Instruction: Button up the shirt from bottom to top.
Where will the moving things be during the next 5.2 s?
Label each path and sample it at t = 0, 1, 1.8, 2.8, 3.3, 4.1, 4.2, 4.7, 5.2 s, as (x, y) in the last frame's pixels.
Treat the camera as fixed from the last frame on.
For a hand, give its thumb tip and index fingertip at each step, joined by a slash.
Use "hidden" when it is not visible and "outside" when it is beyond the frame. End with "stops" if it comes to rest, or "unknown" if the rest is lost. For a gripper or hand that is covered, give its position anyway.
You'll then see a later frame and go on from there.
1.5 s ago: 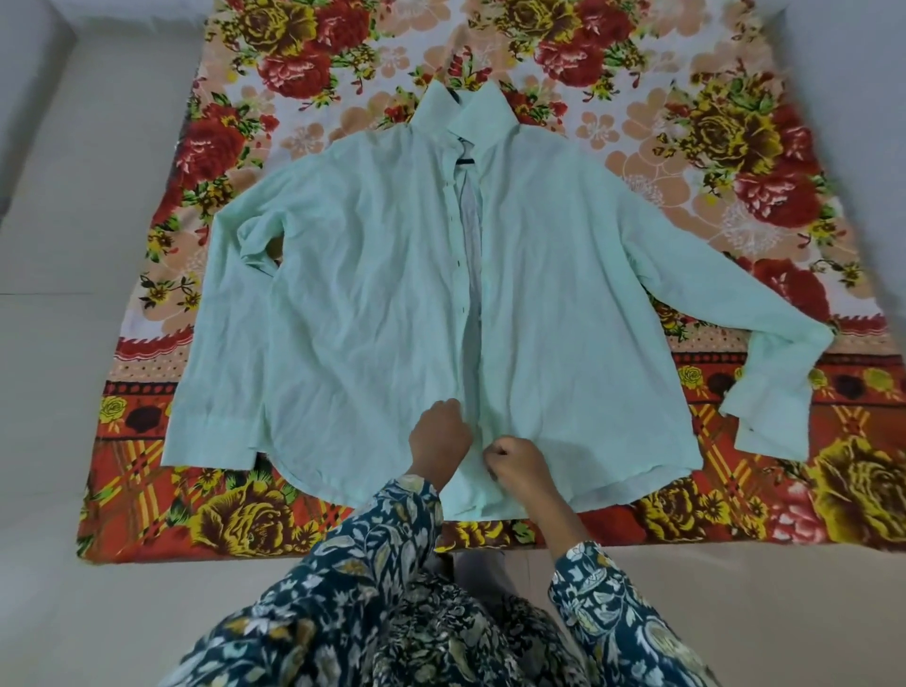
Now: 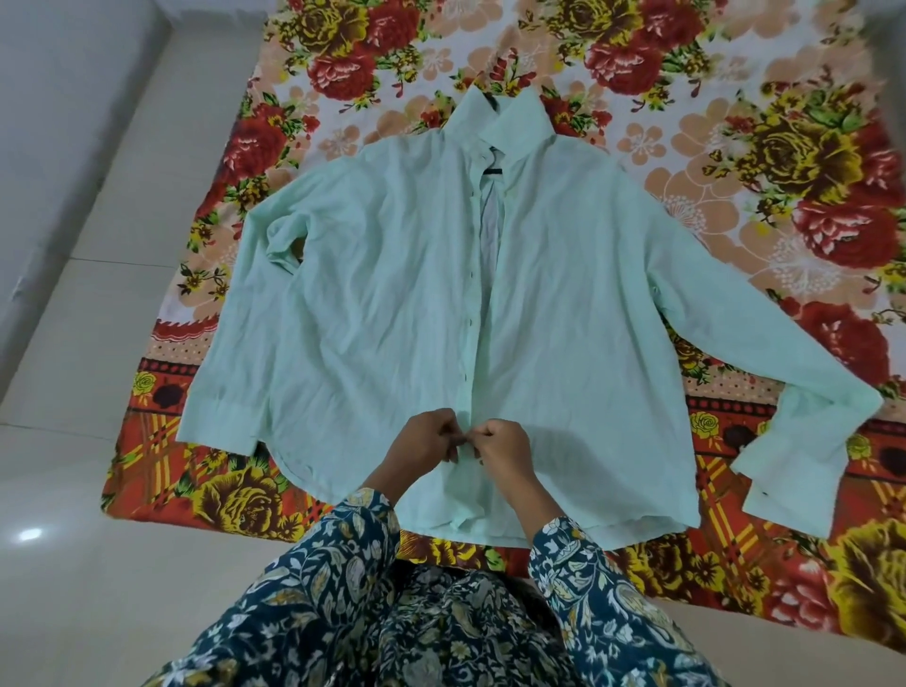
mint green shirt on a black hanger: (481, 333) (472, 318) (468, 317) (470, 314) (475, 313) stops
left hand: (453, 438)/(454, 444) (439, 378)/(441, 380) (448, 377)/(451, 379) (456, 374)/(463, 378) (459, 370)/(462, 370) (473, 319)/(467, 328) (459, 319)/(457, 322) (469, 315)/(469, 320) (465, 317)/(472, 314)
right hand: (473, 435)/(475, 452) (476, 378)/(477, 381) (465, 377)/(460, 375) (475, 375)/(471, 375) (476, 374)/(471, 370) (492, 327)/(488, 331) (487, 327)/(489, 330) (481, 315)/(474, 314) (474, 312)/(478, 312)

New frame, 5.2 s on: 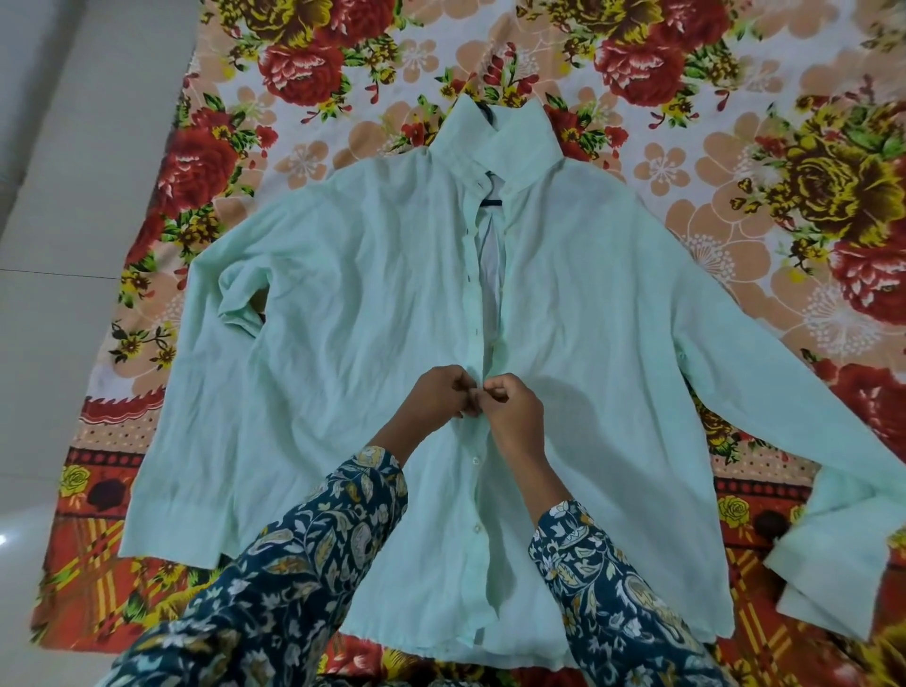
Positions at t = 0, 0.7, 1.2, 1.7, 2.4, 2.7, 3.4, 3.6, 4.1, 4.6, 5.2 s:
mint green shirt on a black hanger: (481, 394) (484, 389) (477, 389) (477, 394) (480, 377) (479, 376) (477, 374) (477, 374) (480, 370) (482, 362) (480, 348)
left hand: (466, 396)/(475, 395) (479, 330)/(470, 330) (465, 324)/(467, 325) (462, 325)/(479, 323) (476, 283)/(469, 289) (475, 272)/(466, 270) (462, 271)/(468, 267) (466, 271)/(474, 271) (470, 267)/(477, 267) (480, 241)/(470, 249) (461, 221)/(461, 219)
right hand: (477, 391)/(481, 389) (508, 338)/(499, 336) (507, 328)/(494, 328) (494, 325)/(489, 315) (512, 289)/(503, 287) (496, 276)/(496, 277) (490, 270)/(481, 267) (482, 271)/(480, 268) (480, 259)/(481, 271) (517, 242)/(508, 243) (500, 216)/(498, 221)

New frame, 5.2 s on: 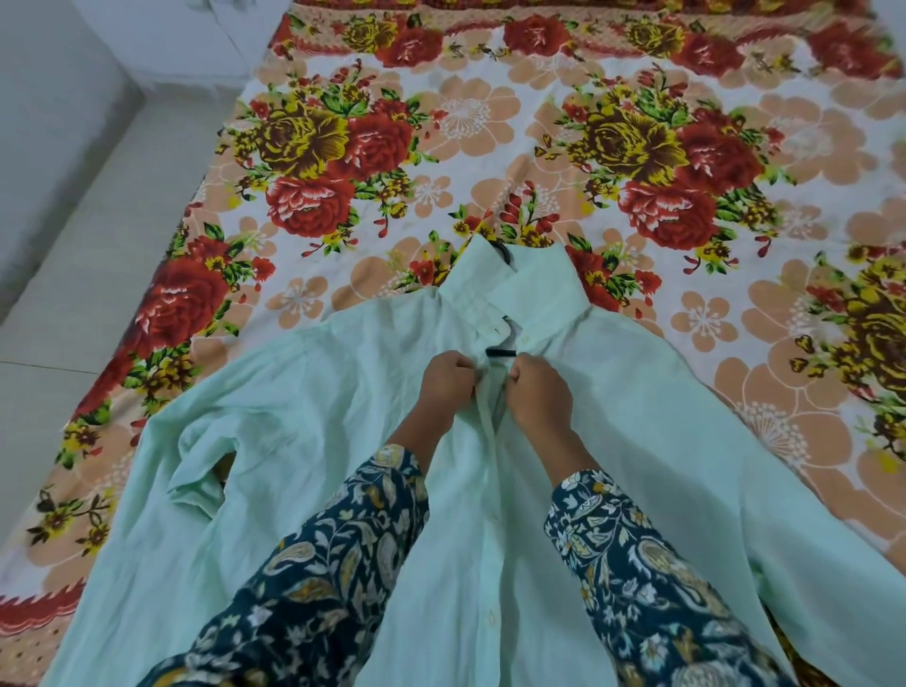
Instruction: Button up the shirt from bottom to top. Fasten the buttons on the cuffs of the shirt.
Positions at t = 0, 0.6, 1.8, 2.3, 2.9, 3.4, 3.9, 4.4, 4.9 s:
mint green shirt on a black hanger: (491, 545) (493, 538) (491, 524) (492, 498) (493, 492) (493, 490) (494, 491) (512, 547) (512, 547)
left hand: (472, 376)/(471, 379) (488, 374)/(501, 370) (504, 366)/(495, 370) (501, 323)/(497, 318) (493, 316)/(498, 315) (499, 326)/(501, 328) (504, 327)/(499, 329) (438, 353)/(454, 357) outside
right hand: (517, 372)/(515, 375) (507, 371)/(504, 370) (538, 366)/(529, 363) (530, 325)/(534, 325) (514, 321)/(514, 312) (513, 329)/(518, 318) (523, 331)/(525, 316) (527, 370)/(517, 366) outside

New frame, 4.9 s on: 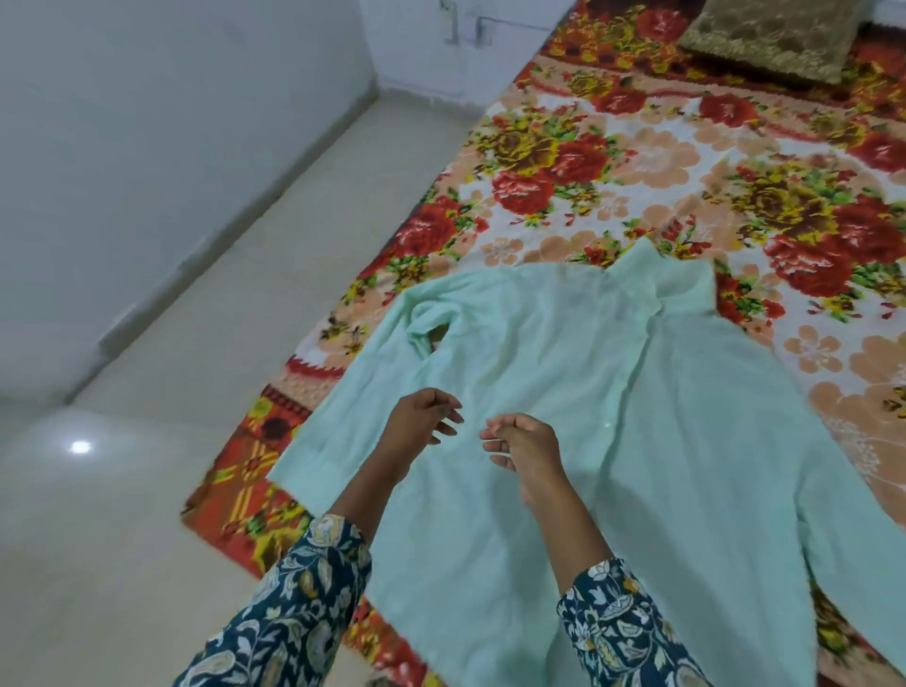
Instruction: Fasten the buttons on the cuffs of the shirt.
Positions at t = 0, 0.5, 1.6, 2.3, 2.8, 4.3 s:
left hand: (443, 409)/(460, 409) (276, 509)/(271, 497) (284, 437)/(284, 441) (287, 421)/(294, 417) (282, 422)/(297, 423) (230, 463)/(247, 457)
right hand: (496, 431)/(488, 426) (356, 491)/(343, 495) (319, 438)/(308, 441) (302, 421)/(310, 429) (298, 423)/(312, 421) (298, 456)/(282, 457)

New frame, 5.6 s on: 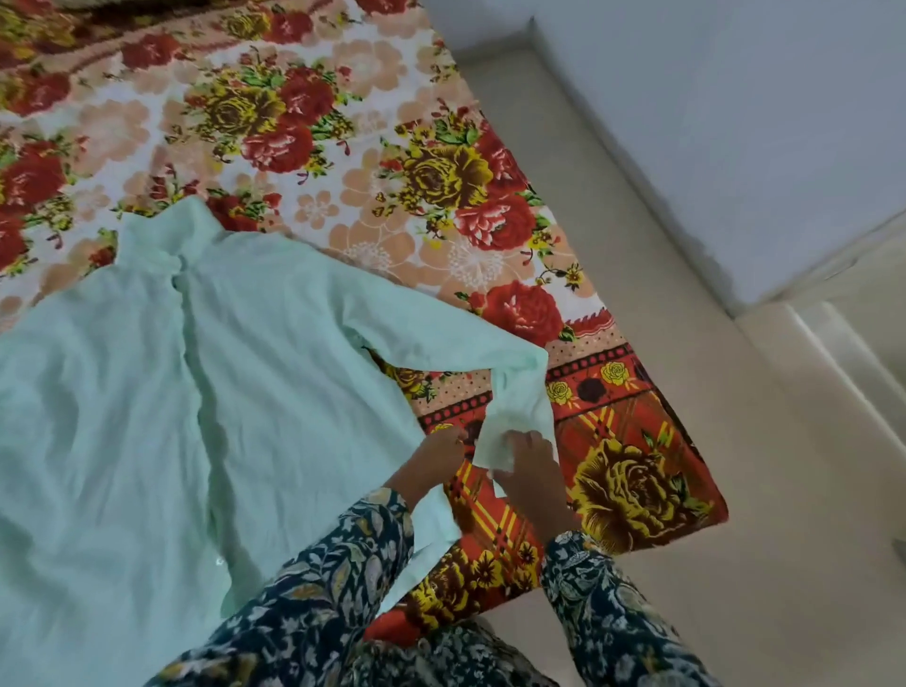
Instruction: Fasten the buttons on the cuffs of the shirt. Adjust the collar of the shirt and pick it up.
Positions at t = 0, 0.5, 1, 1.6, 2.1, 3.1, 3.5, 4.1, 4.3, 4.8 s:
mint green shirt on a black hanger: (205, 432) (202, 449) (204, 443) (209, 434) (209, 437) (208, 438) (205, 435) (229, 443) stops
left hand: (461, 447)/(468, 441) (491, 452)/(491, 450) (514, 424)/(517, 419) (493, 430)/(497, 428) (475, 424)/(486, 426) (497, 438)/(495, 442) (510, 440)/(510, 446) (272, 433)/(273, 440) (135, 440)/(134, 446) (34, 317)/(51, 314)
right hand: (492, 471)/(506, 442) (543, 442)/(531, 428) (553, 430)/(537, 403) (515, 422)/(512, 417) (494, 415)/(497, 401) (503, 416)/(503, 412) (525, 426)/(524, 425) (351, 431)/(334, 432) (224, 439)/(206, 438) (153, 317)/(129, 316)

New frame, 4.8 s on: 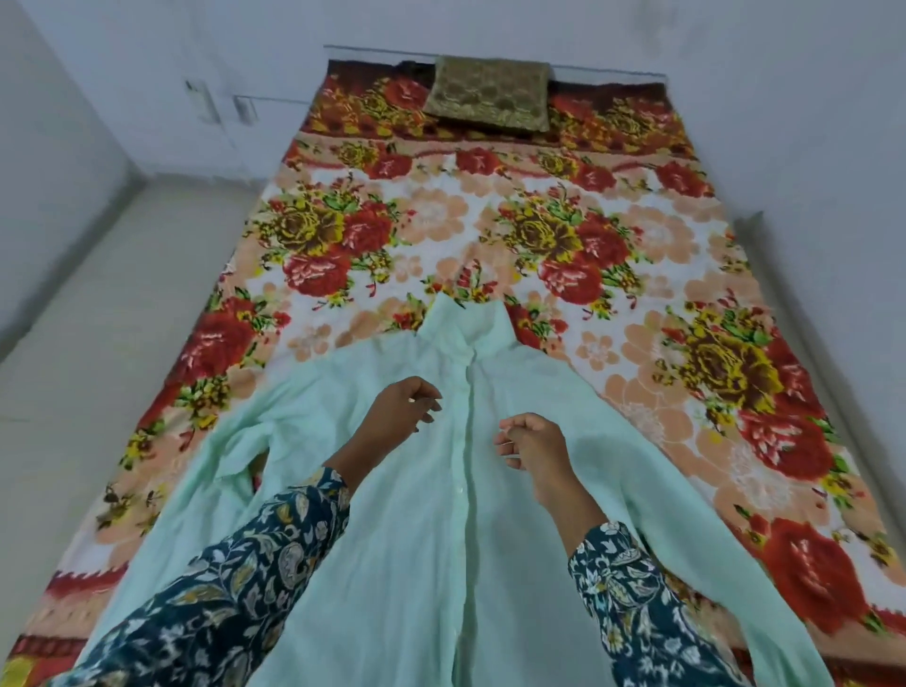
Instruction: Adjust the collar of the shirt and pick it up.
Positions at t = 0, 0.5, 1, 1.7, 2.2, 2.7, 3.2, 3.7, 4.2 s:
mint green shirt on a black hanger: (460, 531) (462, 446) (459, 451) (460, 447) (459, 446) (456, 451) (458, 461) (458, 471) (461, 471)
left hand: (424, 396)/(437, 399) (453, 292)/(459, 293) (426, 305)/(425, 303) (403, 310)/(413, 306) (424, 311)/(426, 316) (404, 322)/(419, 325) (412, 341)/(419, 343) (404, 351)/(402, 337) (393, 345)/(397, 331)
right hand: (512, 434)/(500, 429) (480, 285)/(482, 292) (502, 319)/(508, 319) (510, 318)/(503, 315) (483, 307)/(490, 314) (506, 328)/(503, 329) (500, 328)/(498, 322) (493, 352)/(498, 344) (511, 339)/(512, 333)

